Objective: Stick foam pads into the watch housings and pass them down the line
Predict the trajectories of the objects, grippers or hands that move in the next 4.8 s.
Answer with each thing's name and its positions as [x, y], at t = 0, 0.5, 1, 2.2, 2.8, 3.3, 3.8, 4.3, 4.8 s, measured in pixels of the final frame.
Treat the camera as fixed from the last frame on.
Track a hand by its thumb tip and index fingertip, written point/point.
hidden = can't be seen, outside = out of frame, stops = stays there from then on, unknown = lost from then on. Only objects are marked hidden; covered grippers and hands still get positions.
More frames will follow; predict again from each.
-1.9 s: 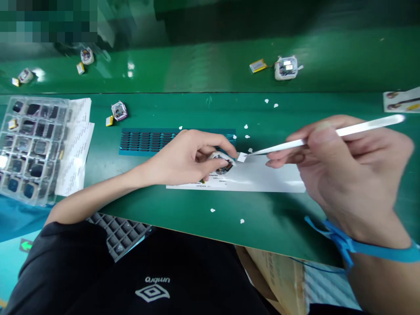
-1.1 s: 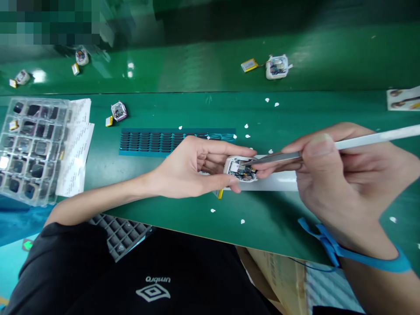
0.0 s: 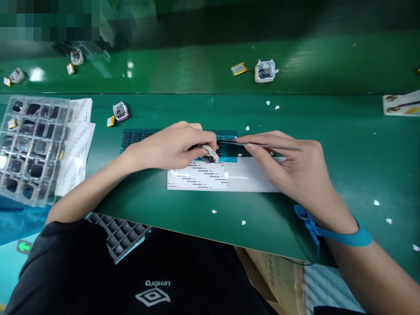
metal tweezers: [262, 145] [287, 151] [276, 185] [264, 188] [272, 189] [274, 195] [317, 184] [285, 177] [255, 178]
white watch housing with yellow battery: [209, 155] [225, 168] [217, 117] [217, 127] [190, 86] [120, 69] stops
white watch housing with yellow battery: [265, 71] [265, 71] [265, 71] [265, 71] [265, 71] [265, 71] [256, 93] [248, 157] [237, 159]
left hand: [208, 154]/[216, 159] [219, 156]/[227, 164] [218, 118]/[216, 119] [223, 130]/[215, 128] [197, 89]/[185, 71] [217, 76]/[214, 69] [254, 95]/[246, 86] [250, 152]/[260, 148] [240, 159]/[254, 154]
right hand: [245, 148]/[231, 145] [270, 141]/[270, 123] [257, 171]/[249, 167] [249, 174]/[237, 158] [252, 172]/[242, 158] [251, 178]/[236, 176] [279, 164]/[261, 163] [251, 158]/[258, 155] [248, 162]/[241, 166]

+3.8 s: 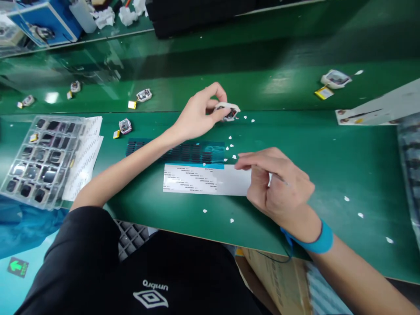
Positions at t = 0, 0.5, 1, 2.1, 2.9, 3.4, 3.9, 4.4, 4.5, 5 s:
metal tweezers: [274, 175] [253, 172] [234, 176] [243, 175] [255, 179] [252, 162] [266, 165] [247, 161] [245, 162] [247, 155]
white watch housing with yellow battery: [228, 111] [218, 155] [214, 158] [211, 161] [211, 159] [215, 170] [212, 163] [209, 161] [208, 161] [207, 158]
left hand: [230, 112]/[223, 106] [227, 154]/[235, 151] [221, 161]/[233, 157] [218, 164]/[221, 157] [224, 160]/[213, 159] [230, 178]/[220, 171] [217, 166]/[214, 166] [215, 165]/[210, 165] [213, 166]/[210, 165] [217, 163]/[212, 162]
right hand: [250, 163]/[234, 162] [230, 160]/[231, 156] [228, 163]/[223, 167] [241, 160]/[221, 153] [232, 164]/[217, 155] [217, 170]/[223, 172] [257, 139]/[241, 173] [229, 151]/[228, 172] [224, 155]/[226, 175] [223, 155]/[230, 175]

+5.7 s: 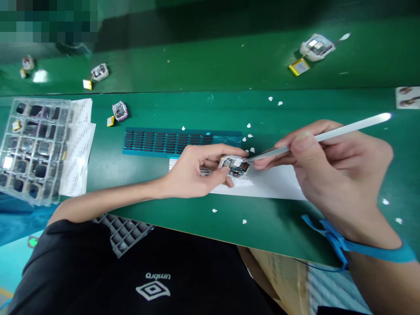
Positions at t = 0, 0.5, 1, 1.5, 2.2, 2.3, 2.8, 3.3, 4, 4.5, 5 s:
metal tweezers: [318, 138] [311, 143] [302, 142] [301, 142] [303, 142] [304, 143] [354, 150] [274, 151] [265, 162] [304, 159] [279, 193]
white watch housing with yellow battery: [234, 166] [241, 169] [241, 170] [240, 170] [240, 170] [238, 171] [237, 174] [201, 117] [216, 156] [185, 71] [214, 122]
left hand: [232, 172]/[247, 159] [237, 184]/[251, 161] [238, 184]/[252, 161] [237, 186]/[252, 160] [238, 178]/[249, 159] [237, 178]/[249, 161] [233, 180]/[249, 166] [209, 112]/[203, 115] [214, 154]/[214, 155] [190, 66]/[195, 81] [218, 122]/[215, 123]
right hand: [289, 134]/[274, 150] [276, 139]/[265, 165] [276, 138]/[267, 154] [274, 134]/[264, 153] [272, 136]/[264, 155] [269, 138]/[260, 158] [356, 135]/[307, 151] [253, 149]/[238, 151] [254, 149]/[234, 147] [272, 143]/[265, 133] [264, 177]/[252, 169]

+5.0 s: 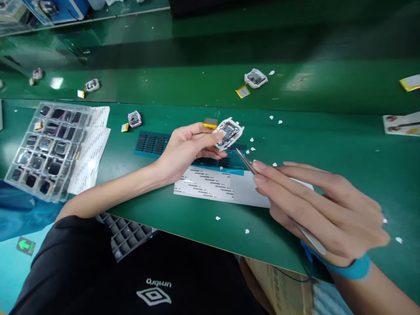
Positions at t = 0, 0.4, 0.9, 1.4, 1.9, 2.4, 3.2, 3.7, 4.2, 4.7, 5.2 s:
metal tweezers: [281, 200] [267, 199] [270, 204] [288, 198] [301, 200] [276, 191] [304, 219] [336, 192] [276, 186] [267, 186] [275, 171]
white watch housing with yellow battery: [228, 134] [221, 141] [221, 145] [224, 141] [209, 107] [159, 88] stops
white watch housing with yellow battery: [255, 79] [255, 79] [255, 79] [255, 79] [255, 79] [255, 79] [241, 96] [270, 161] [243, 169] [239, 172] [237, 175]
left hand: [225, 134]/[222, 135] [224, 146]/[207, 147] [227, 150]/[208, 154] [231, 145]/[213, 147] [212, 114]/[198, 103] [226, 84]/[227, 73] [232, 101]/[242, 88] [262, 149]/[265, 149] [246, 163]/[254, 160] [243, 173]/[256, 174] [238, 177]/[250, 176]
right hand: [266, 186]/[257, 177] [257, 189]/[239, 180] [260, 190]/[238, 180] [261, 180]/[255, 169] [271, 176]/[266, 166] [256, 173]/[248, 169] [268, 191]/[252, 186] [314, 175]/[273, 168] [255, 170]/[255, 170] [251, 176]/[246, 176] [256, 168]/[256, 169]

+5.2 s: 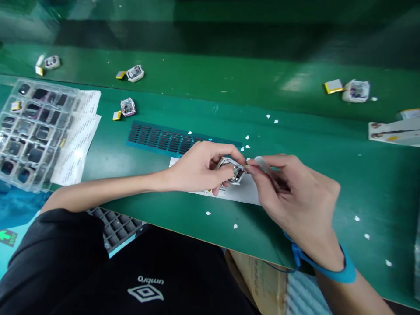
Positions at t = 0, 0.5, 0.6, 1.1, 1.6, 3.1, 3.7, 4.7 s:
metal tweezers: [268, 169] [276, 170] [271, 180] [257, 189] [246, 190] [270, 166] [288, 158] [341, 162]
white watch housing with yellow battery: [232, 171] [233, 169] [234, 169] [234, 170] [236, 171] [214, 182] [215, 183] [250, 178]
left hand: [232, 173]/[243, 172] [237, 167]/[244, 167] [235, 164]/[241, 163] [232, 173]/[235, 165] [238, 175]/[234, 166] [209, 180]/[211, 183] [209, 181]/[209, 186] [247, 192]/[266, 170]
right hand: [250, 165]/[250, 166] [268, 164]/[252, 152] [262, 165]/[246, 157] [260, 172]/[240, 165] [260, 174]/[238, 162] [248, 163]/[246, 189] [273, 150]/[254, 173] [306, 151]/[282, 167]

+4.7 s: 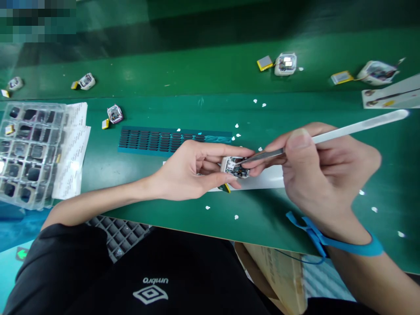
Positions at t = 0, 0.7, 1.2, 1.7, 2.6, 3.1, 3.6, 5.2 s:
metal tweezers: [322, 138] [326, 149] [259, 145] [258, 147] [310, 171] [263, 194] [251, 190] [258, 195]
white watch housing with yellow battery: [235, 167] [229, 170] [195, 149] [207, 157] [203, 61] [209, 116] [213, 126] [150, 57]
left hand: [239, 182]/[256, 157] [230, 167]/[247, 163] [194, 146]/[199, 152] [205, 154]/[214, 159] [191, 83]/[210, 79] [211, 117]/[198, 123] [217, 129]/[197, 138] [226, 68]/[232, 67]
right hand: [286, 132]/[268, 151] [286, 140]/[262, 154] [235, 147]/[226, 151] [237, 148]/[223, 148] [268, 144]/[268, 126] [256, 170]/[230, 161] [248, 175]/[228, 158] [242, 173]/[227, 165]

